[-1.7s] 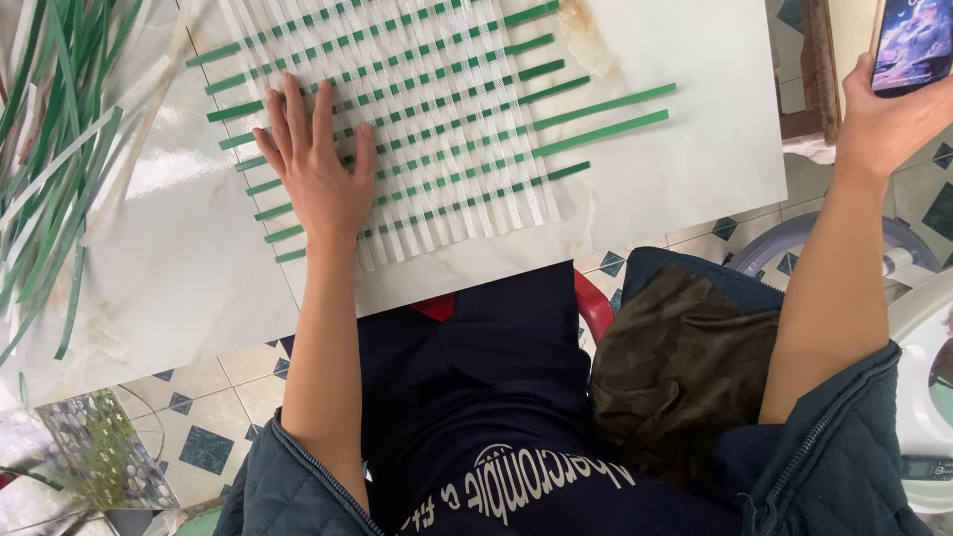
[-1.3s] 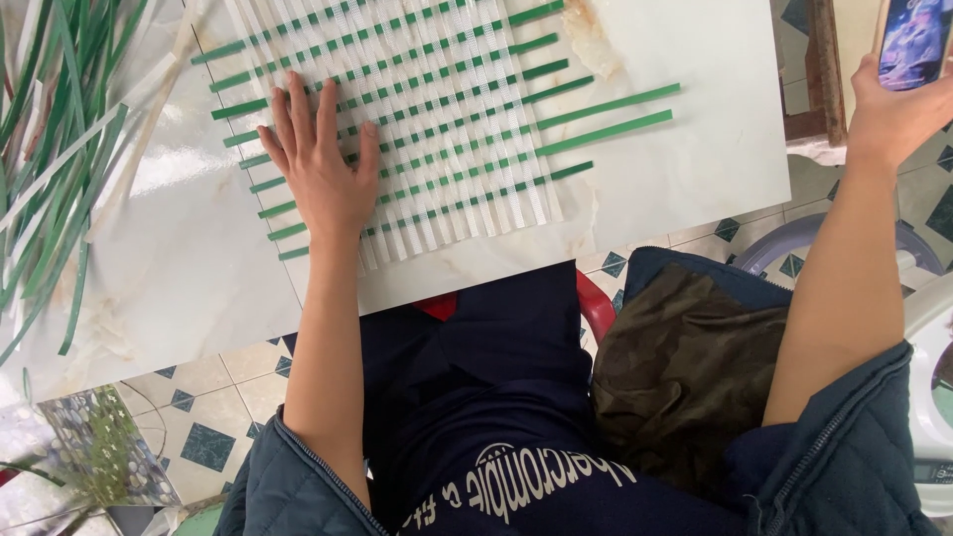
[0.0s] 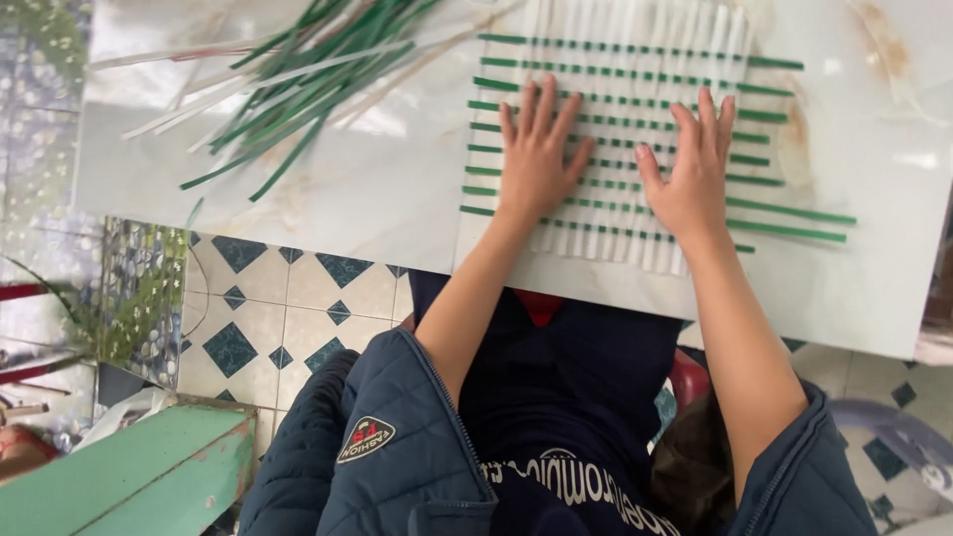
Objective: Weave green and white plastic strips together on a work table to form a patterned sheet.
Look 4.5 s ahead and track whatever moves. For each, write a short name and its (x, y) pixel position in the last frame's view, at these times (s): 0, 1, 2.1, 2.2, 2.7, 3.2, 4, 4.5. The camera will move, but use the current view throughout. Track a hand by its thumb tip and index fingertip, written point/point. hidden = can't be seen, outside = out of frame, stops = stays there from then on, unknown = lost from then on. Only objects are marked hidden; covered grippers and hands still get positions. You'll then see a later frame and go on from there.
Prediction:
green plastic strip: hidden hidden hidden hidden hidden (324, 90) (321, 86) (363, 105)
left hand: (594, 139)/(578, 89) (596, 140)/(582, 92) (535, 266)/(541, 294) (554, 284)/(566, 277) (329, 182)/(324, 154) (284, 135)/(282, 101) (284, 119)/(288, 107) (322, 183)/(344, 172)
right hand: (640, 147)/(670, 110) (621, 136)/(661, 94) (638, 358)/(566, 266) (644, 336)/(578, 260) (538, 346)/(548, 377) (555, 310)/(572, 338) (559, 306)/(579, 333) (562, 303)/(583, 336)

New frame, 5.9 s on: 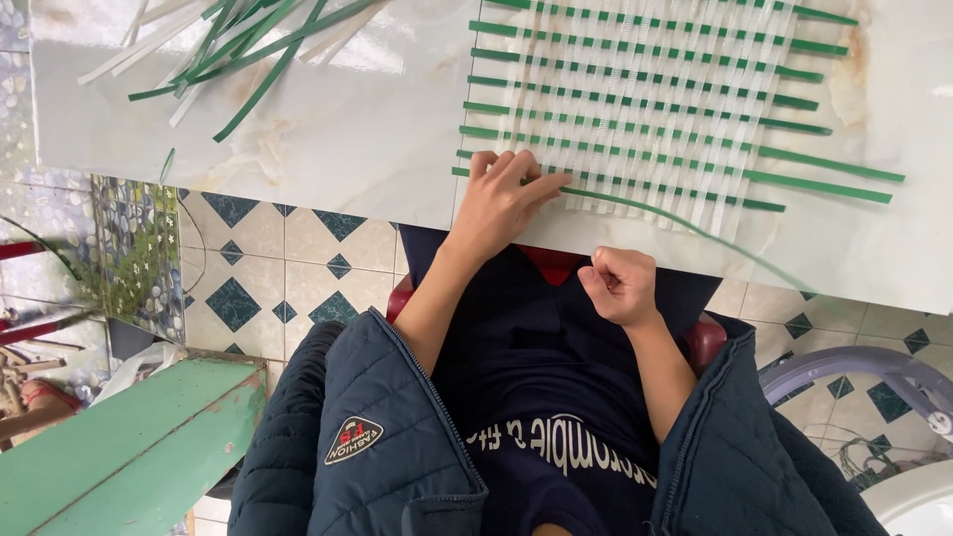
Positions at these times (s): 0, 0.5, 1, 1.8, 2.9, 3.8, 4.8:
green plastic strip: (640, 205) (650, 187) (644, 201) (652, 193) (649, 203) (649, 203) (281, 50)
left hand: (558, 189)/(565, 177) (552, 181)/(564, 174) (542, 187)/(556, 185) (565, 218)/(561, 182) (561, 219)/(564, 187) (554, 197)/(568, 174) (477, 81)/(460, 33)
right hand: (582, 260)/(609, 290) (579, 261)/(605, 288) (578, 259)/(604, 285) (580, 260)/(605, 287) (580, 258)/(605, 288) (581, 262)/(607, 289) (723, 207)/(694, 226)

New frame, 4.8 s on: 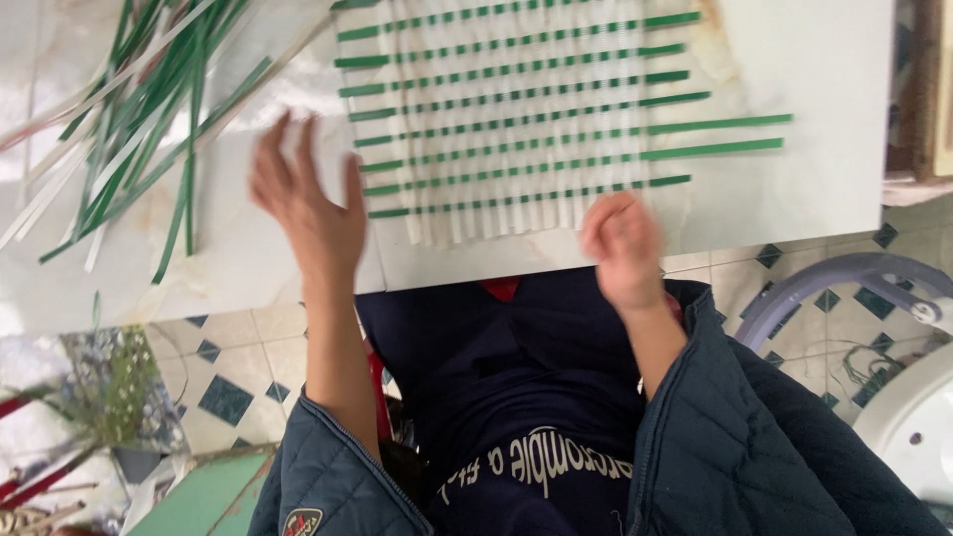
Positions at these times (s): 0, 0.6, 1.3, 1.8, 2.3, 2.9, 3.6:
left hand: (350, 153)/(314, 118) (489, 190)/(446, 140) (477, 195)/(435, 144) (447, 216)/(419, 152) (350, 167)/(292, 138) (310, 93)/(250, 64) (337, 140)/(279, 105)
right hand: (608, 208)/(593, 230) (697, 134)/(695, 113) (528, 88)/(571, 14) (543, 80)/(597, 11) (540, 80)/(590, 11) stops

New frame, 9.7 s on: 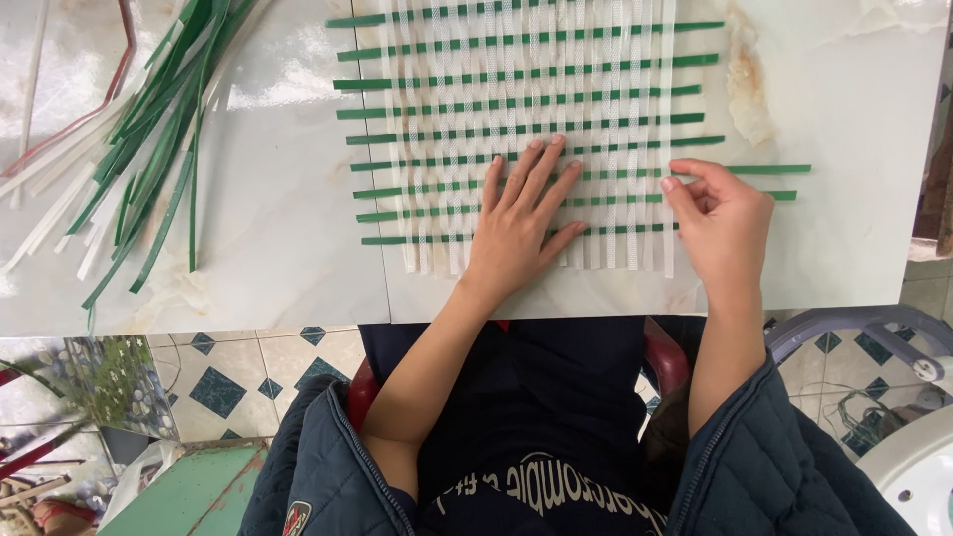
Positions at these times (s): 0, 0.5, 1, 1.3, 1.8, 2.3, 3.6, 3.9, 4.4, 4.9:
woven green and white sheet: (518, 125) (518, 125) (518, 125) (518, 125) (518, 125) (518, 125) (518, 125) (520, 117) (506, 104) (506, 111)
white plastic strip: (667, 127) (662, 127) (656, 122) (596, 288) (654, 240) (669, 238) (686, 249) (703, 262) (659, 301) (657, 302)
left hand: (589, 224)/(581, 164) (590, 224)/(582, 164) (594, 236)/(570, 153) (566, 260)/(599, 266) (653, 230)/(651, 205) (656, 233)/(656, 189) (658, 238)/(660, 199) (658, 231)/(663, 194) (637, 200)/(647, 173) (622, 143)/(677, 117)
right hand: (670, 182)/(672, 169) (664, 176)/(672, 157) (689, 211)/(700, 224) (695, 331)/(689, 332) (753, 335)/(735, 310) (730, 311)/(727, 285) (697, 293)/(704, 283) (707, 314)/(720, 284) (664, 326)/(665, 282) (662, 327)/(654, 296)

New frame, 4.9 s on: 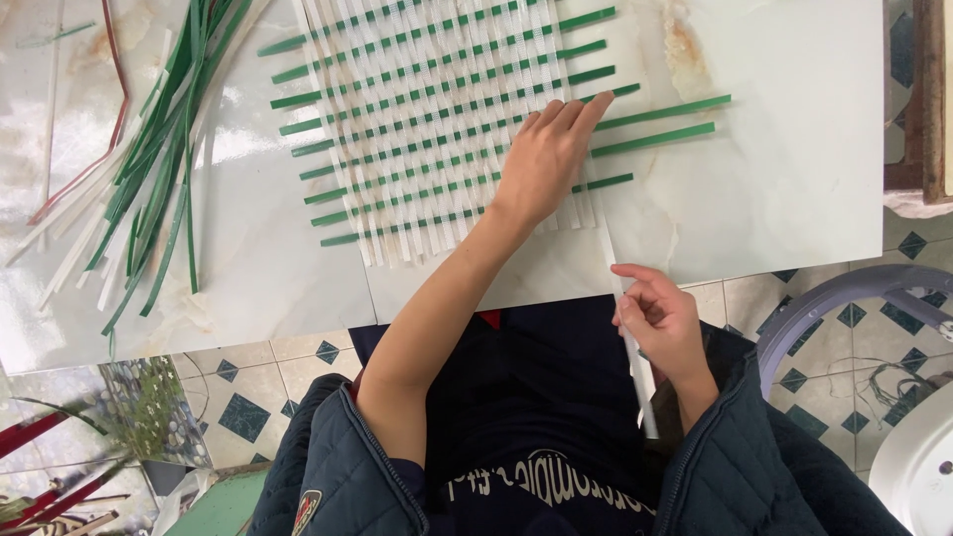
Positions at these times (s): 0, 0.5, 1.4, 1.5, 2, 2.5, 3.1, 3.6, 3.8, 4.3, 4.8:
white plastic strip: (615, 277) (628, 268) (611, 268) (610, 266) (609, 261) (607, 255) (607, 256) (614, 249) (610, 242) (605, 239) (601, 237)
left hand: (562, 132)/(603, 100) (556, 133)/(592, 118) (592, 125)/(587, 126) (590, 122)/(587, 126) (575, 130)/(596, 113) (574, 135)/(591, 115) (582, 127)/(589, 111) (578, 138)/(595, 108) (570, 135)/(588, 106) (559, 103)/(577, 79) (546, 101)/(577, 83)
right hand: (622, 300)/(612, 271) (635, 280)/(621, 271) (617, 279)/(610, 253) (616, 277)/(609, 251) (612, 272)/(608, 244) (610, 266)/(606, 239) (611, 269)/(607, 241) (618, 263)/(614, 235) (614, 255)/(610, 227) (605, 256)/(603, 221) (602, 254)/(602, 222)

